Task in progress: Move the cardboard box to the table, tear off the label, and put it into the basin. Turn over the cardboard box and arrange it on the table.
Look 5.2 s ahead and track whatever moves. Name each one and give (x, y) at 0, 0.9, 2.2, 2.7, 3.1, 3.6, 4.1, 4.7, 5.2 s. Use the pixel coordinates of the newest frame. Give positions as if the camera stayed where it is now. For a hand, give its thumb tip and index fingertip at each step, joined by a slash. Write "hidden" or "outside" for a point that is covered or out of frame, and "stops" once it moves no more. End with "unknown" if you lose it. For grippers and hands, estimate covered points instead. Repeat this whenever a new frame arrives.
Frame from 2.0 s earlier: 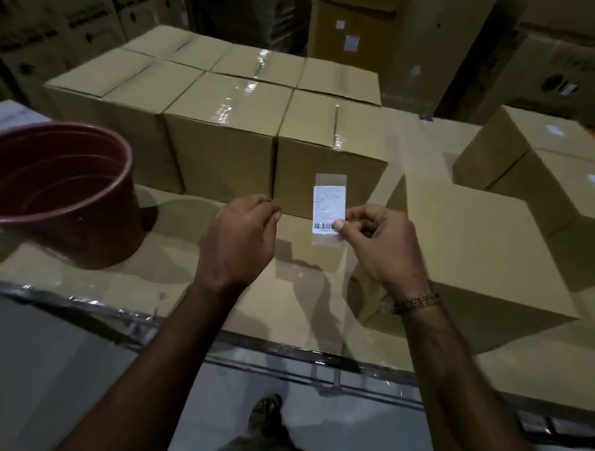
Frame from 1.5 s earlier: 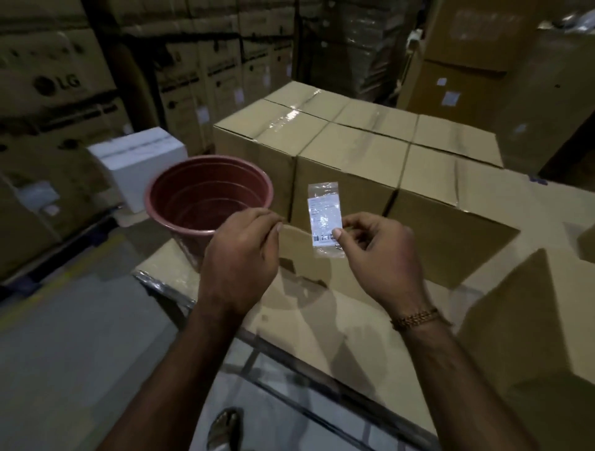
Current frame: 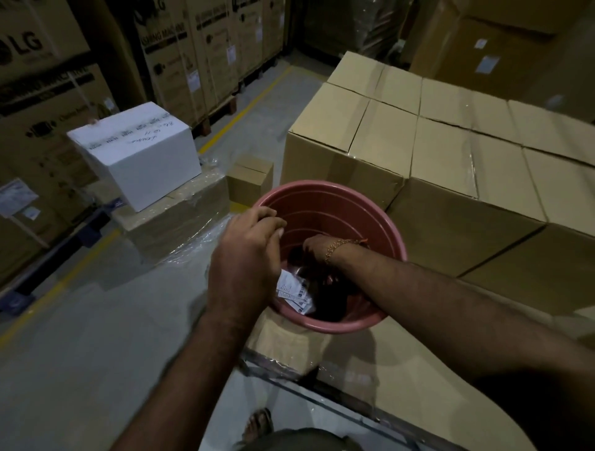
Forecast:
left hand: (276, 233)/(280, 223) (449, 273)/(443, 250) outside outside outside outside outside outside outside
right hand: (304, 264)/(304, 260) (491, 296)/(484, 284) outside outside outside outside outside outside outside

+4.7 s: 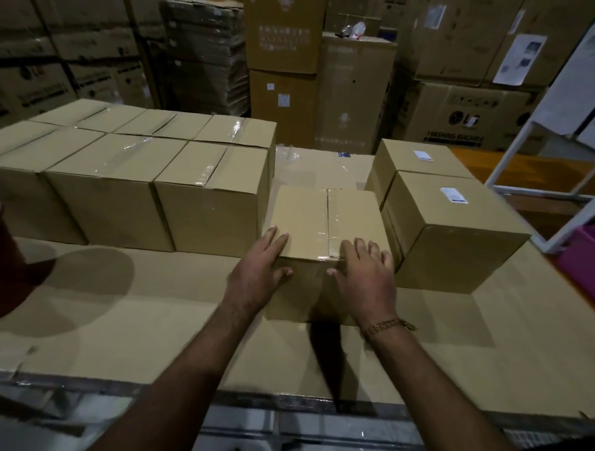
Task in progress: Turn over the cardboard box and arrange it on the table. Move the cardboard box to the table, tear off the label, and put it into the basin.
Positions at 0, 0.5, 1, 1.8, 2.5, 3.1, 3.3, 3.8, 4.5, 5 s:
brown cardboard box: (325, 249) (318, 219) (312, 188) (306, 162) stops
brown cardboard box: (451, 228) (451, 228) (451, 228) (451, 228) (451, 228) (451, 228) (451, 228) (451, 228) (451, 228) (428, 229)
left hand: (289, 271)/(283, 231) (268, 213)/(265, 196) (258, 172)/(255, 158) (272, 151)/(263, 134) (272, 152)/(268, 144) (272, 153)/(268, 145) (272, 153)/(268, 146) (278, 136)/(273, 127) (364, 199)/(362, 184) (440, 225)/(428, 199)
right hand: (328, 268)/(343, 245) (325, 231)/(336, 206) (316, 197)/(326, 178) (310, 166)/(317, 150) (313, 158)/(315, 144) (312, 158)/(314, 144) (312, 158)/(314, 143) (314, 147)/(320, 132) (381, 203)/(382, 194) (475, 221)/(494, 204)

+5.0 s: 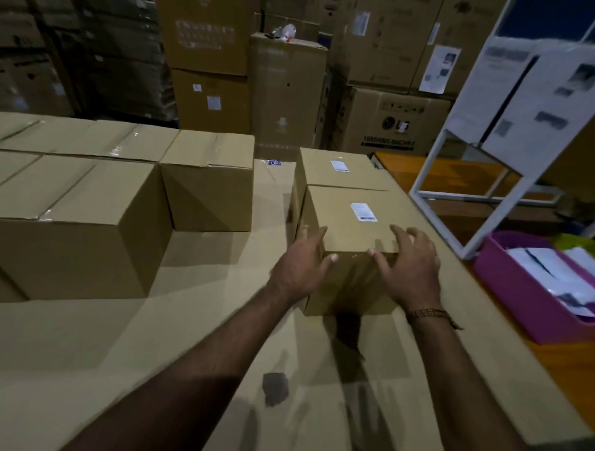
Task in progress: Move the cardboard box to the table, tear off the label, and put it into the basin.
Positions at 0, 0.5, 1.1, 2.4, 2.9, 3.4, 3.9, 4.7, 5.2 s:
brown cardboard box: (351, 244) (344, 245) (278, 266) (237, 301) (229, 305) (227, 305) (225, 304) stops
white barcode label: (363, 212) (361, 214) (278, 232) (198, 262) (202, 263) (201, 262) (202, 263) (201, 262) (196, 260)
left hand: (337, 254)/(325, 223) (337, 255)/(328, 226) (251, 300)/(228, 258) (148, 264)/(155, 244) stops
right hand: (373, 247)/(394, 226) (373, 262)/(398, 235) (288, 291)/(318, 250) (207, 247)/(198, 241) (220, 241)/(209, 240) (210, 240)/(207, 244) (214, 236)/(213, 243) (208, 240)/(209, 240) (208, 230)/(208, 238)

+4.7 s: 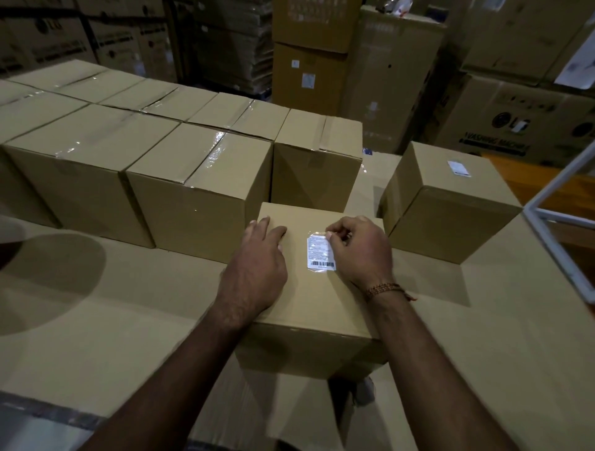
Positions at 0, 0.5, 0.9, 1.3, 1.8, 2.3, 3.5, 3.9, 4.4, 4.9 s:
brown cardboard box: (312, 290) (314, 290) (318, 291) (317, 288) (316, 289) (317, 289) (331, 284) stops
white barcode label: (321, 252) (321, 250) (322, 249) (323, 250) (326, 246) (318, 245) (300, 246) (160, 281) outside outside
left hand: (279, 245)/(283, 226) (278, 245)/(282, 227) (279, 245)/(282, 226) (279, 245)/(283, 226) (280, 245)/(283, 226) (277, 245)/(282, 226) (228, 263)/(238, 245) (59, 329)/(79, 308) outside outside
right hand: (332, 231)/(331, 231) (338, 222)/(337, 231) (320, 261)/(338, 211) (325, 254)/(324, 238) (328, 250)/(323, 235) (322, 255)/(322, 239) (304, 263)/(307, 254) (166, 301)/(178, 282) outside outside

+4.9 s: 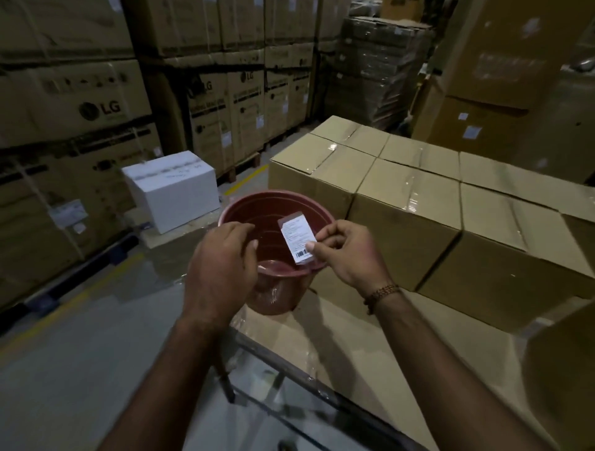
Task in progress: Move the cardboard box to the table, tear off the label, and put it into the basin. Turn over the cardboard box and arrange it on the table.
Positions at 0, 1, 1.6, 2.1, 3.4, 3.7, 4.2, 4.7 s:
brown cardboard box: (562, 372) (562, 372) (562, 372) (562, 372) outside outside outside outside
left hand: (252, 244)/(251, 228) (218, 224)/(227, 205) (224, 223)/(228, 205) (291, 230)/(300, 214) outside outside outside outside
right hand: (307, 248)/(320, 244) (280, 265)/(276, 263) (280, 244)/(274, 233) (344, 248)/(342, 242) outside outside outside outside

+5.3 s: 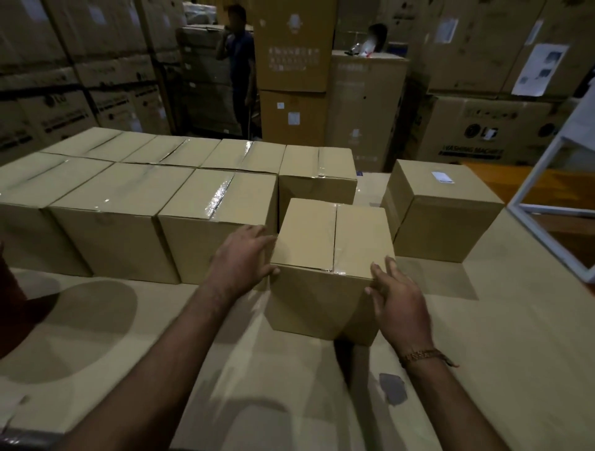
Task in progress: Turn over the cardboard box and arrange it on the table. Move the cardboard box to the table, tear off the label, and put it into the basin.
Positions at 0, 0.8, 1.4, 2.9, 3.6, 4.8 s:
brown cardboard box: (330, 268) (315, 234) (314, 229) (307, 229) stops
brown cardboard box with label: (440, 206) (440, 206) (440, 206) (440, 206) (439, 210) (443, 302)
left hand: (278, 269)/(275, 232) (269, 231)/(264, 219) (270, 227)/(265, 219) (431, 201)/(420, 188) (427, 210)/(429, 184) (417, 329)/(421, 283)
right hand: (371, 292)/(374, 265) (356, 251)/(353, 228) (361, 248)/(353, 222) (462, 220)/(469, 205) (479, 214)/(485, 195) (511, 343)/(521, 306)

